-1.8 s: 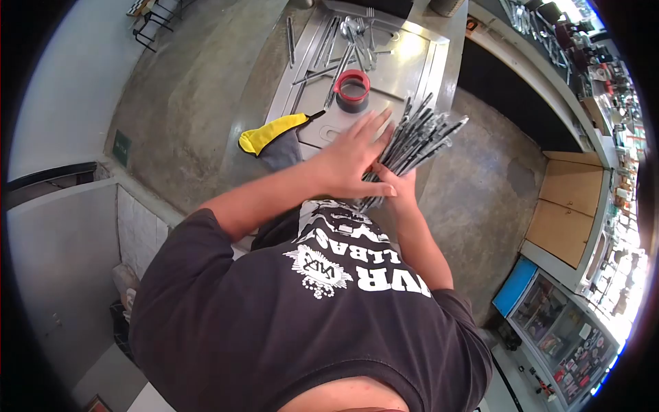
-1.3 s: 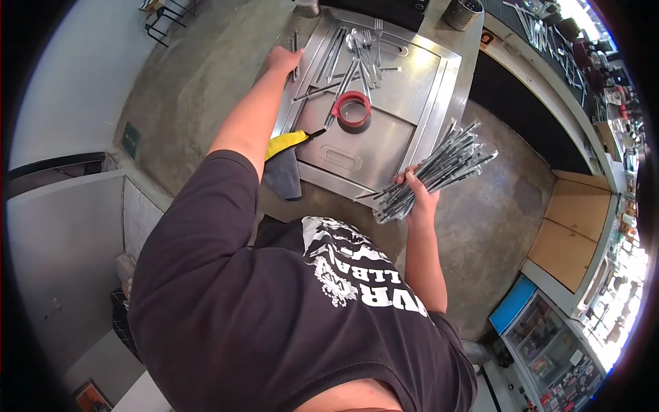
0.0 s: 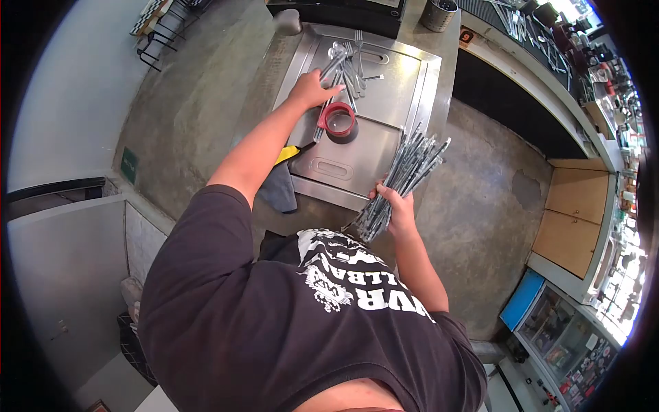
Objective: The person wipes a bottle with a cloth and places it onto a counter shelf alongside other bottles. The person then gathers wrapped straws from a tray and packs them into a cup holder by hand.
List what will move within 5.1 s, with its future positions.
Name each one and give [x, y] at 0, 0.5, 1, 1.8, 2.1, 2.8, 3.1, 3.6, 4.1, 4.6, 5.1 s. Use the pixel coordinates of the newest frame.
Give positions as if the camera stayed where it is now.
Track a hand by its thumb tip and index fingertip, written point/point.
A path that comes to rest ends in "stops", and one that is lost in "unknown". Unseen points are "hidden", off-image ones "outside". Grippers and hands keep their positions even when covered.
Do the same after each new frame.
large bundle of wrapped black straws: [398, 183] [397, 186] [396, 187] [403, 170] [390, 179] [400, 185] [389, 189] [399, 197] [387, 188] stops
small handful of wrapped straws: [328, 70] [338, 81] [340, 89] [299, 123] [333, 163] hidden hidden hidden hidden hidden hidden
left hand: [333, 86]/[320, 81] [328, 95]/[323, 83] [333, 97]/[325, 90] [324, 126]/[319, 141] [354, 175]/[353, 175] [373, 221]/[390, 159] [381, 215]/[395, 171] [395, 196]/[403, 166] [383, 198]/[388, 159] [381, 197]/[381, 165] [383, 206]/[387, 160]
right hand: [380, 189]/[385, 177] [379, 192]/[384, 181] [379, 192]/[383, 182] [373, 174]/[382, 167] [358, 178]/[364, 174] [371, 205]/[394, 169] [374, 225]/[399, 169] [372, 188]/[393, 172] [360, 208]/[408, 161] [361, 202]/[398, 160] [364, 213]/[411, 160]

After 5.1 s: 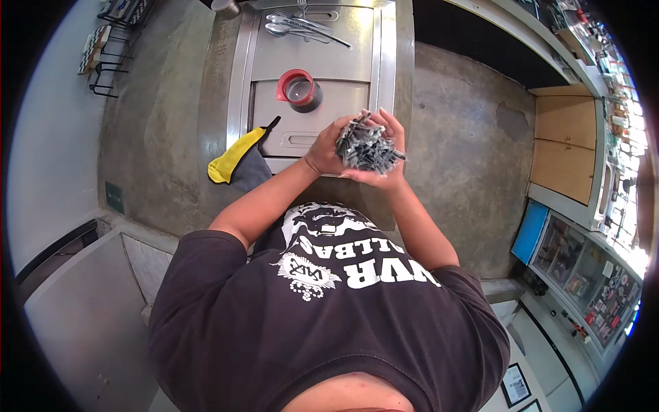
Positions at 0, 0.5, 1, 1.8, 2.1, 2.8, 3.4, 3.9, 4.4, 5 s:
large bundle of wrapped black straws: [366, 146] [360, 155] [364, 141] [365, 145] [362, 147] [366, 129] [347, 184] [358, 188] [365, 174] [385, 193]
left hand: [366, 167]/[357, 117] [363, 150]/[361, 127] [367, 150]/[365, 126] [369, 150]/[364, 129] [367, 150]/[365, 126] [367, 155]/[362, 128] [359, 196]/[368, 188] [364, 212]/[378, 198] [368, 207]/[374, 196] [369, 230]/[367, 201]
right hand: [345, 180]/[383, 111] [341, 160]/[357, 124] [335, 158]/[368, 109] [348, 141]/[353, 124] [355, 138]/[359, 133] [368, 142]/[388, 105] [340, 124]/[334, 128] [355, 146]/[361, 133] [371, 160]/[367, 121] [376, 179]/[392, 161]

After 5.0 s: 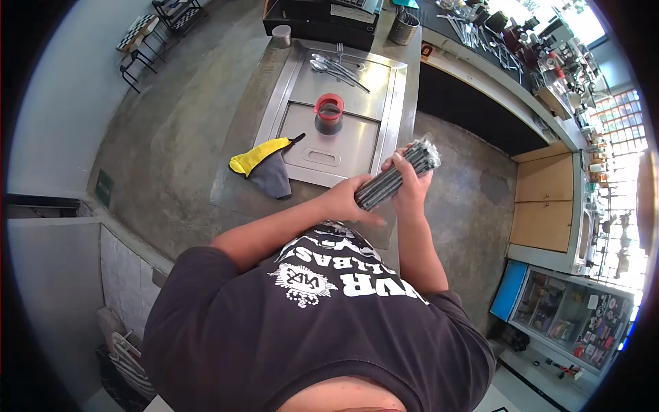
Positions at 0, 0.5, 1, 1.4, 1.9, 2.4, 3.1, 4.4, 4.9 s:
large bundle of wrapped black straws: [395, 177] [374, 217] [335, 271] [398, 301] [465, 322] [525, 253] [551, 151] [537, 54] [535, 61]
left hand: [378, 214]/[377, 193] [355, 243]/[359, 224] [311, 299]/[326, 288] [364, 322]/[381, 313] [435, 335]/[441, 331] [505, 262]/[507, 260] [549, 169]/[546, 166] [544, 69]/[541, 67] [542, 75]/[540, 72]
right hand: [393, 157]/[404, 149] [366, 203]/[386, 198] [316, 276]/[326, 258] [388, 299]/[396, 297] [468, 317]/[469, 318] [525, 249]/[526, 248] [582, 160]/[579, 158] [551, 77]/[558, 74] [557, 89]/[561, 77]

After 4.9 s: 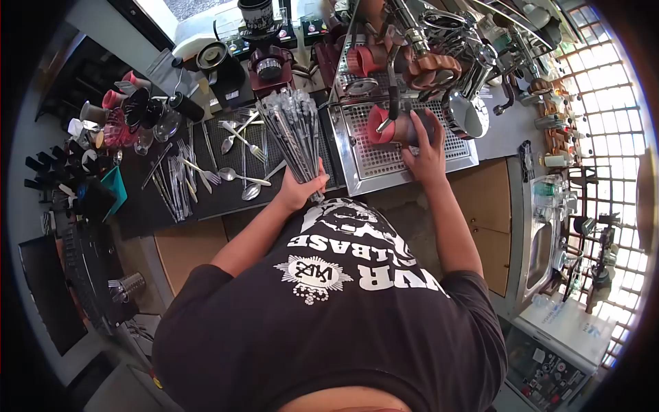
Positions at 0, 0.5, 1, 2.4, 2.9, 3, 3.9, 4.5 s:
large bundle of wrapped black straws: [298, 144] [283, 118] [281, 148] [446, 167] [420, 162] [410, 162] [409, 211] [406, 243]
black cup with red rim and brown band: [402, 127] [400, 169] [372, 174] [413, 169] [407, 173] [406, 172] [435, 221] [448, 245]
left hand: [326, 179]/[320, 169] [333, 133]/[327, 123] [347, 154]/[336, 144] [404, 182]/[410, 145] [404, 190]/[409, 144] [409, 192]/[415, 144] [421, 189]/[420, 157] [452, 248]/[440, 234]
right hand: [409, 148]/[412, 114] [398, 190]/[414, 154] [368, 194]/[384, 156] [421, 175]/[508, 145] [402, 179]/[460, 132] [421, 199]/[504, 140] [401, 231]/[421, 165] [453, 221]/[414, 211]

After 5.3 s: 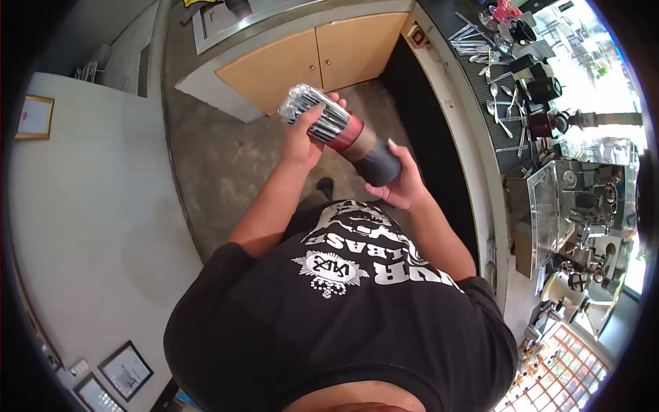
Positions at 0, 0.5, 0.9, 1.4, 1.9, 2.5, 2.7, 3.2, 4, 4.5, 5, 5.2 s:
large bundle of wrapped black straws: [319, 115] [379, 75] [500, 63] [504, 79] [483, 87] [499, 86] [506, 99] [531, 114] [538, 108] [535, 104] [529, 74] [532, 76]
black cup with red rim and brown band: [364, 150] [419, 116] [509, 107] [511, 107] [487, 108] [507, 110] [515, 126] [535, 143] [542, 137] [541, 131] [541, 104] [541, 104]
small handful of wrapped straws: [476, 30] [476, 30] [476, 30] [476, 30] [476, 19] [476, 35] [477, 44] [476, 37] [474, 36] [473, 32] [483, 48] [483, 45]
left hand: [318, 106]/[324, 96] [394, 61]/[389, 60] [513, 58]/[504, 40] [481, 30]/[482, 27] [468, 20]/[468, 16] [474, 44]/[474, 31] [474, 47]/[474, 35] [474, 42]/[468, 34] [475, 50]/[467, 43] [473, 42]/[466, 38] [482, 57]/[475, 50] [483, 54]/[478, 47]
right hand: [386, 150]/[368, 150] [439, 135]/[420, 123] [522, 121]/[499, 108] [523, 116]/[509, 113] [493, 109]/[487, 118] [515, 114]/[509, 121] [521, 130]/[514, 136] [542, 150]/[536, 155] [549, 146]/[540, 145] [548, 138]/[542, 141] [549, 112]/[542, 111] [548, 110]/[542, 112]

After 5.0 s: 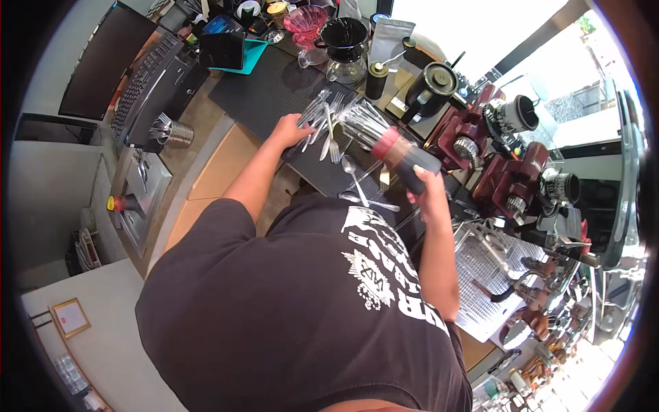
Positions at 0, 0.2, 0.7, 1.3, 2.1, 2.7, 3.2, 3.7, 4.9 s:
large bundle of wrapped black straws: [364, 125] [373, 121] [365, 135] [368, 129] [377, 120] [379, 117] [398, 106] [404, 108] [423, 101]
black cup with red rim and brown band: [405, 159] [407, 155] [400, 161] [403, 160] [410, 154] [411, 154] [424, 152] [428, 156] [436, 156]
small handful of wrapped straws: [312, 111] [309, 110] [308, 120] [301, 112] [334, 111] [313, 103] [359, 123] [359, 120] [391, 153]
left hand: [312, 131]/[303, 128] [309, 129]/[303, 121] [316, 138]/[303, 131] [310, 125]/[303, 127] [328, 129]/[320, 123] [320, 116]/[309, 116] [360, 138]/[347, 124] [369, 134]/[356, 125] [388, 166]/[382, 158]
right hand: [419, 169]/[417, 162] [418, 166]/[420, 158] [401, 175]/[420, 165] [404, 172]/[422, 164] [412, 168]/[425, 160] [418, 168]/[425, 158] [442, 169]/[423, 158] [450, 171]/[420, 155] [462, 174]/[427, 152]

